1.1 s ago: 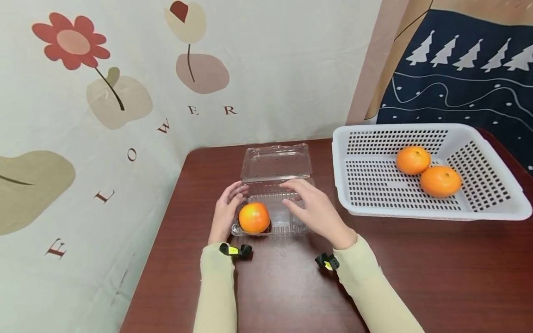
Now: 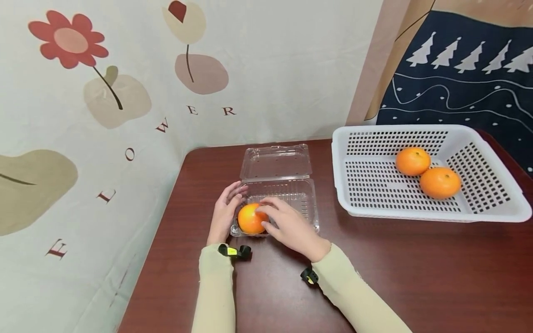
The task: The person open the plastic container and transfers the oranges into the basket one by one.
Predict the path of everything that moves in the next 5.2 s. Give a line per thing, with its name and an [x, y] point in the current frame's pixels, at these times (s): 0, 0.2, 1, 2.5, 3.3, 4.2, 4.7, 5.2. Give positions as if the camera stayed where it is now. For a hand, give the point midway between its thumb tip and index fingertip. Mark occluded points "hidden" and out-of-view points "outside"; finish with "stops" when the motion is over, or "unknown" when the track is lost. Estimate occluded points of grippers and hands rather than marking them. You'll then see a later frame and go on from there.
orange: [253, 218] [253, 218] [252, 219] [258, 217] [262, 216] [266, 215] stops

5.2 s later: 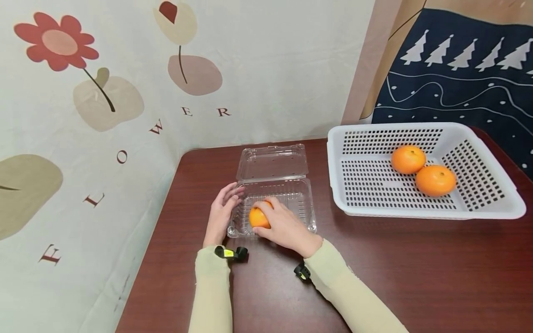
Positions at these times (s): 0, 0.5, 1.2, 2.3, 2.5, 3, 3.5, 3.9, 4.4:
orange: [263, 216] [265, 216] [266, 213] [273, 200] [278, 196] [288, 192] [299, 188] [311, 181] [319, 178]
right hand: [246, 219] [247, 219] [249, 217] [258, 202] [261, 198] [274, 191] [285, 186] [297, 181] [305, 178]

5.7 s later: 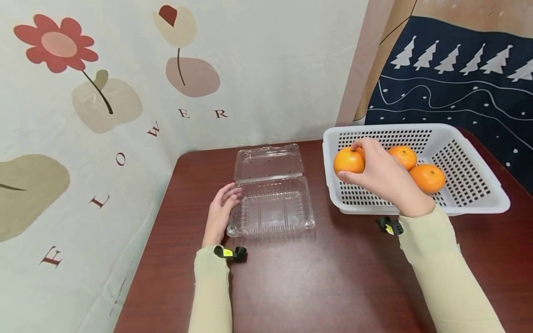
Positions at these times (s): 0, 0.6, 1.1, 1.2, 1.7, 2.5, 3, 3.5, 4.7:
orange: [350, 163] [354, 157] [356, 153] [356, 151] [355, 155] [360, 169] [364, 173] [370, 173] [376, 173]
right hand: [339, 161] [339, 156] [342, 152] [342, 150] [342, 152] [345, 167] [347, 171] [353, 170] [359, 172]

